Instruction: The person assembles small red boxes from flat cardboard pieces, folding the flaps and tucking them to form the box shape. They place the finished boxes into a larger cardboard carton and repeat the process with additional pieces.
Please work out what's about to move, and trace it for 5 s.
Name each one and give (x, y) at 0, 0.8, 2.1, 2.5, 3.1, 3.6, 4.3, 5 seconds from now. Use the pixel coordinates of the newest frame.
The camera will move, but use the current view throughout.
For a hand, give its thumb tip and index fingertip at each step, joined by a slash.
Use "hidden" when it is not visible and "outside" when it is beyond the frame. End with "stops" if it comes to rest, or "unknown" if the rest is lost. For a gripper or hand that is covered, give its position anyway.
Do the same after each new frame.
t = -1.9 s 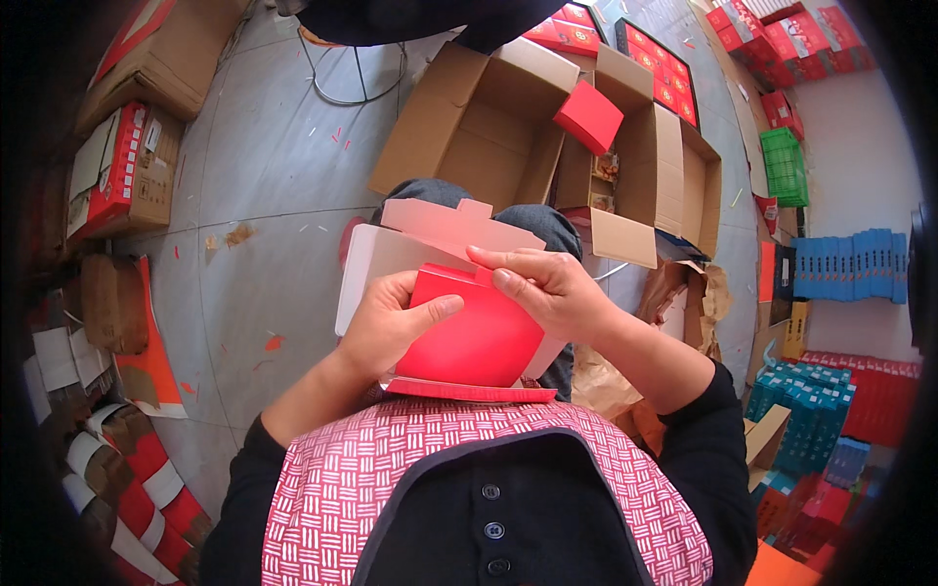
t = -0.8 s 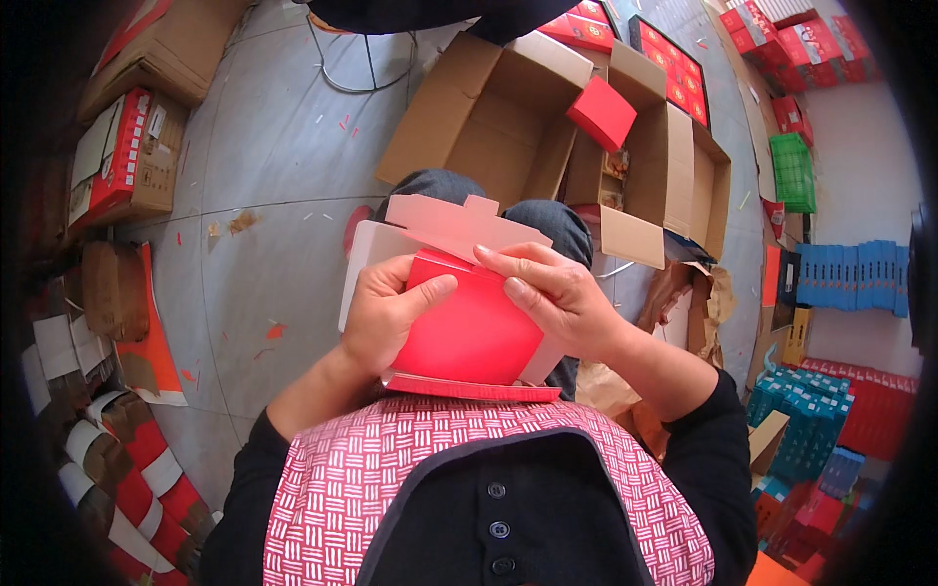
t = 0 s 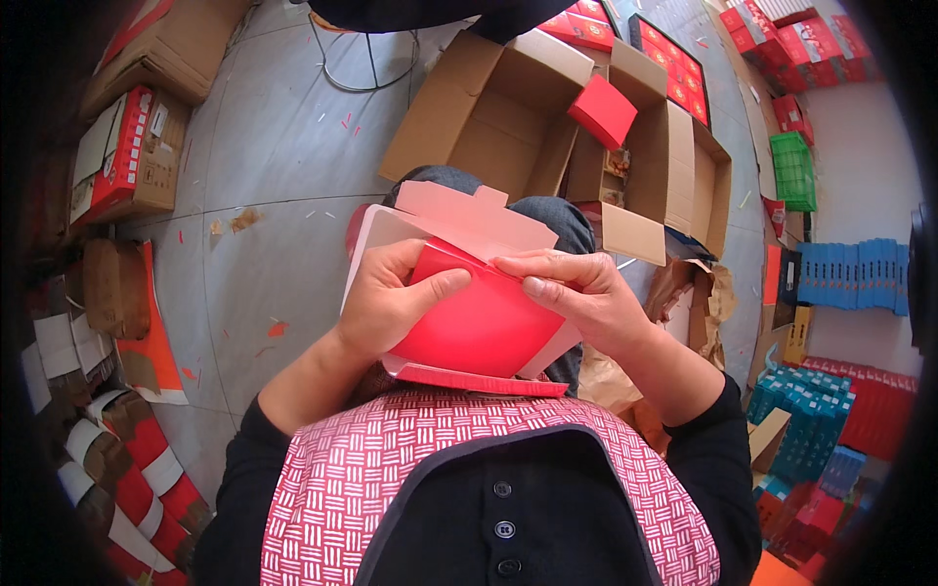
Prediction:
small red cardboard box: (472, 315) (495, 213) (490, 293) (485, 297) (492, 300) (486, 304) (496, 287) (431, 249)
pastry in a clear and gold wrapper: (613, 196) (613, 196) (613, 196) (613, 196) (613, 196) (613, 196) (613, 196) (593, 208)
left hand: (461, 274)/(469, 263) (435, 218)/(377, 154) (457, 259)/(444, 210) (463, 261)/(470, 235) (489, 259)/(489, 243) (499, 263)/(510, 222) (494, 268)/(537, 235) (386, 193)/(386, 181)
right hand: (528, 287)/(502, 267) (570, 232)/(572, 188) (517, 247)/(499, 221) (517, 261)/(495, 234) (552, 248)/(537, 237) (537, 278)/(533, 259) (532, 282)/(537, 251) (603, 208)/(601, 195)

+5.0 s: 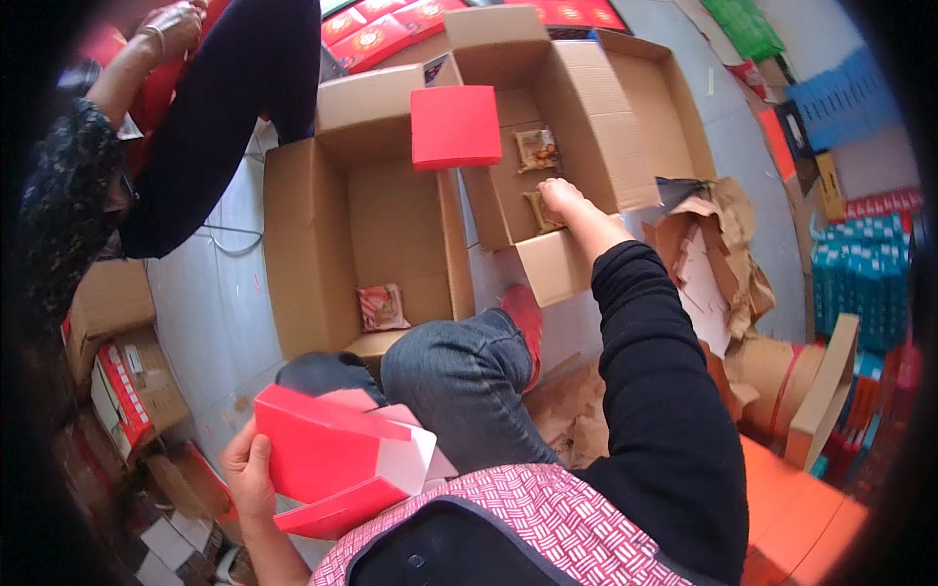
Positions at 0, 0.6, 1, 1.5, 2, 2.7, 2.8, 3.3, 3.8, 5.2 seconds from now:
small red cardboard box: (330, 447) (305, 423) (316, 434) (342, 472) (388, 515) (385, 507) (379, 509) (376, 511) (378, 505) (381, 517)
pastry in a clear and gold wrapper: (544, 211) (585, 161) (370, 475) hidden hidden hidden hidden hidden hidden hidden
left hand: (263, 434)/(263, 411) (247, 426)/(248, 402) (265, 455)/(265, 428) (324, 502)/(288, 455) (324, 489)/(343, 478) (347, 491)/(337, 469) (345, 506)/(322, 481) (348, 510)/(321, 494) (354, 502)/(335, 504) (375, 513)/(351, 505)
right hand: (552, 210)/(544, 195) (604, 166)/(613, 159) (352, 484)/(366, 444) (363, 491)/(389, 399) (424, 480)/(405, 458) (375, 492)/(351, 459) (382, 489)/(356, 457) (394, 477)/(360, 466) (390, 470)/(375, 446) (421, 501)/(392, 492)

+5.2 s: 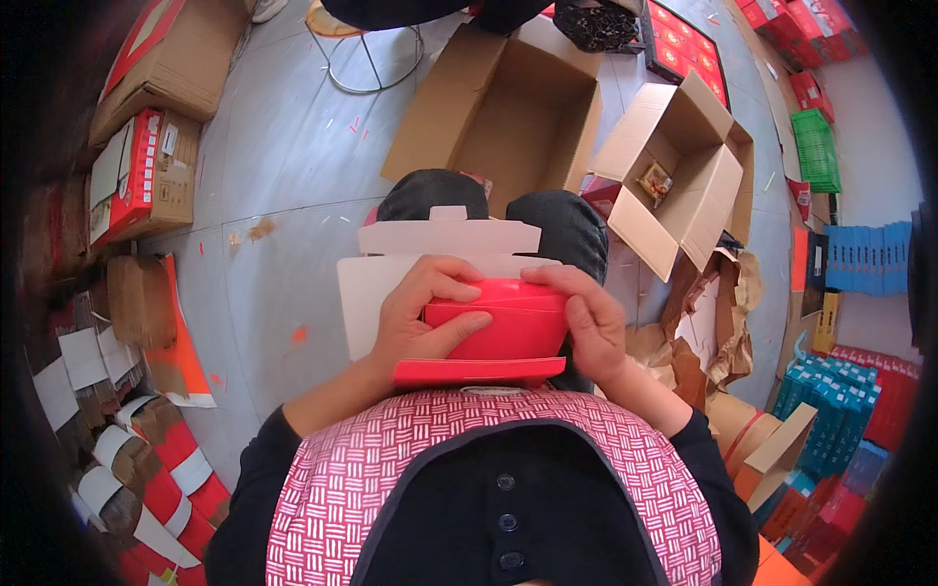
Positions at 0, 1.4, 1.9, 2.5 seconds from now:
small red cardboard box: (498, 319) (610, 190) (620, 112) (572, 114)
left hand: (480, 322)/(469, 297) (395, 239)/(420, 220) (432, 278)/(434, 249) (440, 291)/(440, 261)
right hand: (564, 298)/(541, 281) (623, 224)/(625, 195) (619, 116)/(623, 122) (584, 113)/(589, 112)

